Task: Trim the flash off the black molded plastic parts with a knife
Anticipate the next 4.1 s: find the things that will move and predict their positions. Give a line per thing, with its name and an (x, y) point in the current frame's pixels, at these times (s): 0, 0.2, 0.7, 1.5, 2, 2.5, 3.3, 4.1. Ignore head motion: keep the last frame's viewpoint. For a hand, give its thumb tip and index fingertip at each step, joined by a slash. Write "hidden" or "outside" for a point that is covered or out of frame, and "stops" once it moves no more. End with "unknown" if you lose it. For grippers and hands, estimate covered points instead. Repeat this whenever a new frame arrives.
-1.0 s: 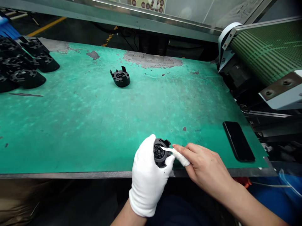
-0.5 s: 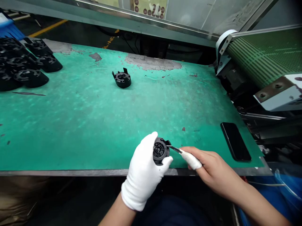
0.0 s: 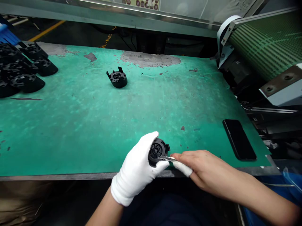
round black plastic part: (158, 151) (158, 151) (160, 152) (152, 154) (150, 154) (150, 156) (146, 146) (146, 145)
trimming knife: (172, 159) (175, 155) (171, 159) (160, 176) hidden hidden (165, 143) (164, 142)
left hand: (167, 161)/(157, 135) (166, 162)/(157, 135) (168, 164)/(163, 136) (161, 159)/(143, 139) (162, 161)/(139, 140) (155, 160)/(141, 141) (154, 150)/(139, 131) (155, 151)/(139, 131)
right hand: (189, 168)/(170, 162) (191, 165)/(171, 157) (190, 166)/(171, 161) (161, 190)/(157, 194) unknown

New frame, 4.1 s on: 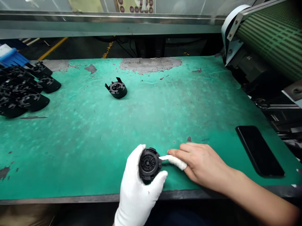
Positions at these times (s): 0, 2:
round black plastic part: (149, 164) (163, 217)
trimming knife: (169, 158) (175, 204)
left hand: (159, 170)/(141, 148) (164, 215)/(156, 211)
right hand: (180, 160)/(168, 155) (181, 207)/(173, 215)

